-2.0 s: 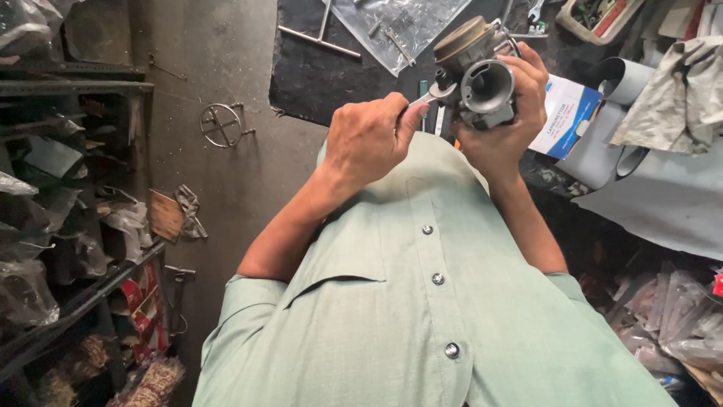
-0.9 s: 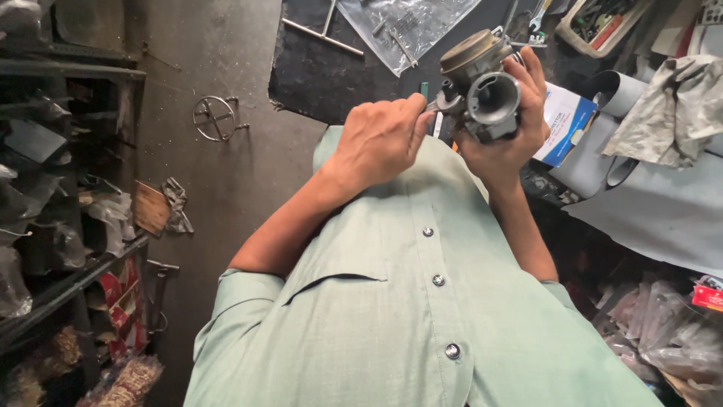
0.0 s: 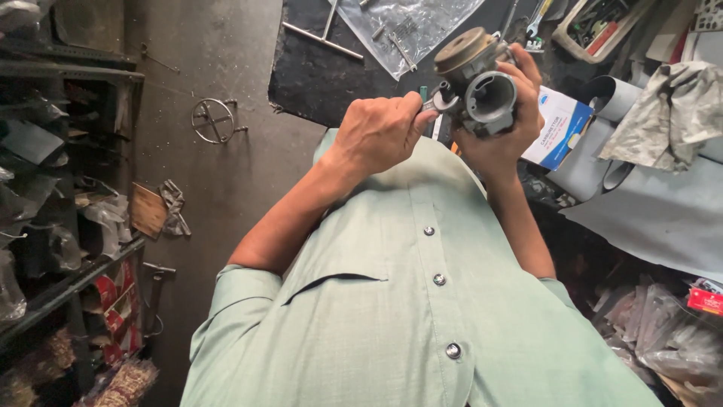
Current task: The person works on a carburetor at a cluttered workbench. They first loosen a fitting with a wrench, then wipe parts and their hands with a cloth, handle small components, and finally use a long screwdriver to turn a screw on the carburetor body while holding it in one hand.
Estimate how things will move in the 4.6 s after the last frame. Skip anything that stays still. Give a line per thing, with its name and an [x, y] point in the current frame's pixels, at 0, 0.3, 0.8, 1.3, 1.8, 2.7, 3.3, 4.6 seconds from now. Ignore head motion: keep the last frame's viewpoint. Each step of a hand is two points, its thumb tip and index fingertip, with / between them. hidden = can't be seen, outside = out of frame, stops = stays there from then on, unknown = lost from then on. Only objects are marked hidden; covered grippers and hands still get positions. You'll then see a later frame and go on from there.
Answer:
metal carburetor: [477, 83] [483, 78] [484, 85] [507, 121] [515, 94] [375, 54] [397, 41] outside
silver open-end wrench: [434, 104] [430, 98] [366, 73] [411, 81] [417, 80] [428, 76] stops
long metal adjusting screw: [377, 32] [377, 32] [377, 32] [377, 32] [377, 32] [377, 32] outside outside
left hand: [434, 113]/[407, 119] [430, 109]/[408, 112] [366, 86]/[365, 81] [404, 104]/[404, 66] [469, 160]/[488, 52] [372, 45]/[366, 35] [414, 56]/[389, 38] outside
right hand: [454, 106]/[496, 76] [457, 106]/[504, 70] [490, 131]/[499, 88] [537, 137]/[494, 89] [509, 136]/[514, 83] [450, 84]/[452, 77] [403, 3]/[406, 5] [475, 10]/[459, 9]

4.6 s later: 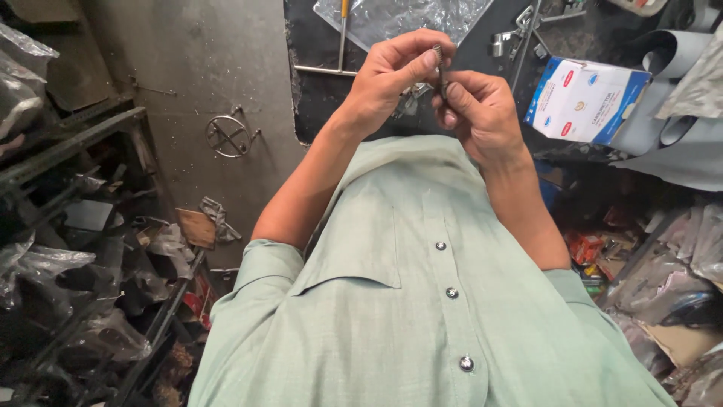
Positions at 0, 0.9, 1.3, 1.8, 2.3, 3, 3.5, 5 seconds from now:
long metal adjusting screw: [442, 75] [486, 116] [491, 117] [485, 112] [470, 40] [413, 53] [431, 40] [459, 74]
small coil spring: [437, 54] [483, 99] [476, 97] [462, 80] [376, 21] [397, 32] stops
left hand: [434, 56]/[449, 51] [470, 109]/[488, 85] [466, 103]/[476, 82] [451, 86]/[460, 48] [392, 17]/[388, 8] [411, 67]/[414, 40] [417, 35]/[415, 25] [458, 81]/[462, 67]
right hand: [455, 85]/[438, 80] [486, 144]/[496, 119] [484, 127]/[501, 113] [491, 118]/[494, 106] [483, 52]/[477, 45] [427, 57]/[420, 59] [449, 45]/[442, 52] [467, 77]/[463, 73]

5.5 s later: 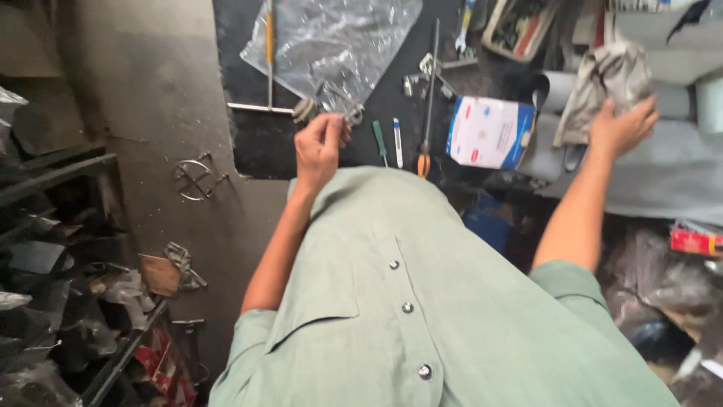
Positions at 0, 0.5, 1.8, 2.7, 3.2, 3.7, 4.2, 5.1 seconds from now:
stained off-white cloth: [604, 88] hidden [357, 183] [357, 139] [358, 138] [357, 155] [359, 141] [364, 132]
long metal adjusting screw: [323, 110] [356, 88] hidden hidden [365, 110] [365, 119] [364, 130] [364, 144]
left hand: [338, 114]/[346, 119] [342, 98]/[343, 94] [331, 137]/[325, 155] [317, 90]/[326, 126] [357, 113]/[340, 127] [346, 125]/[349, 117] [354, 116]/[342, 128] [356, 136]/[348, 148]

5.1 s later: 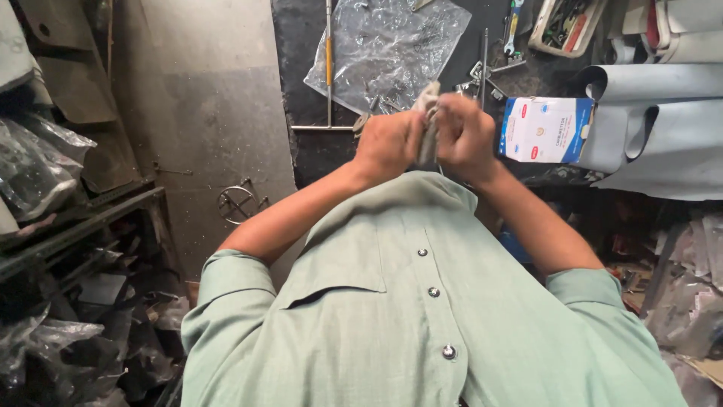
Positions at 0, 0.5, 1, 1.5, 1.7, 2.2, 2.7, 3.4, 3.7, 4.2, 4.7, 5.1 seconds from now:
stained off-white cloth: [427, 122] [440, 154] [432, 132] [422, 172] [418, 167] [294, 95] [327, 98] [357, 98] [379, 99] [382, 103] [396, 124] [418, 119]
long metal adjusting screw: [437, 120] [437, 128] hidden hidden hidden [465, 106] [370, 53] hidden hidden hidden hidden hidden
left hand: [425, 118]/[415, 134] [422, 113]/[413, 137] [432, 128]/[430, 101] [421, 165]/[413, 152] [418, 155]/[408, 153] [267, 75]/[273, 61] [310, 83]/[301, 70] [342, 63]/[343, 47] [372, 74]/[367, 55] [374, 67]/[366, 58] [380, 91]/[361, 58] [394, 118]/[385, 71]
right hand: [441, 115]/[442, 106] [456, 126]/[442, 119] [463, 110]/[450, 107] [432, 151]/[419, 167] [430, 148]/[424, 154] [468, 109]/[471, 99] [371, 55]/[371, 51] [360, 67]/[359, 68] [389, 77]/[379, 79] [388, 98]/[388, 75] [398, 106]/[398, 97] [434, 120]/[429, 113]

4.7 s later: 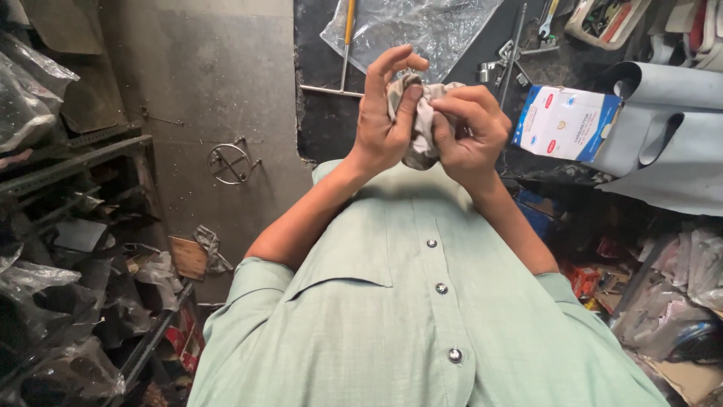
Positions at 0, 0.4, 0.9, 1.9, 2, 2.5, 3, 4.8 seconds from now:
stained off-white cloth: [420, 119] [446, 118] [443, 130] [436, 123] [440, 120] [431, 82] [431, 82] [443, 53]
left hand: [416, 88]/[404, 50] [428, 121]/[429, 70] [437, 126]/[436, 75] [426, 101]/[424, 76] [433, 104]/[431, 81] [379, 47]/[374, 36] [394, 31]/[387, 20] [407, 50]/[413, 43]
right hand: [434, 109]/[437, 99] [472, 130]/[471, 125] [461, 126]/[470, 113] [490, 108]/[490, 108] [476, 103]/[478, 101] [464, 113]/[468, 113] [431, 89]/[434, 85] [463, 72]/[470, 69]

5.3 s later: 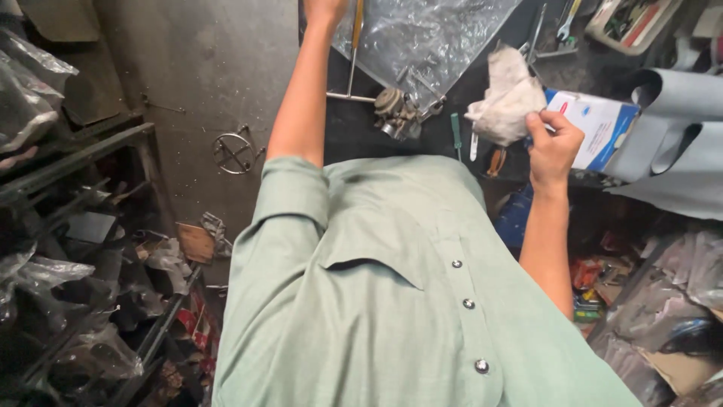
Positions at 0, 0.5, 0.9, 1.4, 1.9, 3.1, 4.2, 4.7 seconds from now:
stained off-white cloth: [506, 99] [480, 95] [443, 95] [472, 224] [446, 210] [488, 181] [477, 222] [482, 234]
right hand: [530, 117]/[531, 118] [492, 107]/[497, 106] [466, 157]/[474, 149] [491, 218]/[485, 218] [493, 228]/[486, 228] [497, 237]/[501, 230] [508, 250]/[513, 251] [503, 230]/[494, 226]

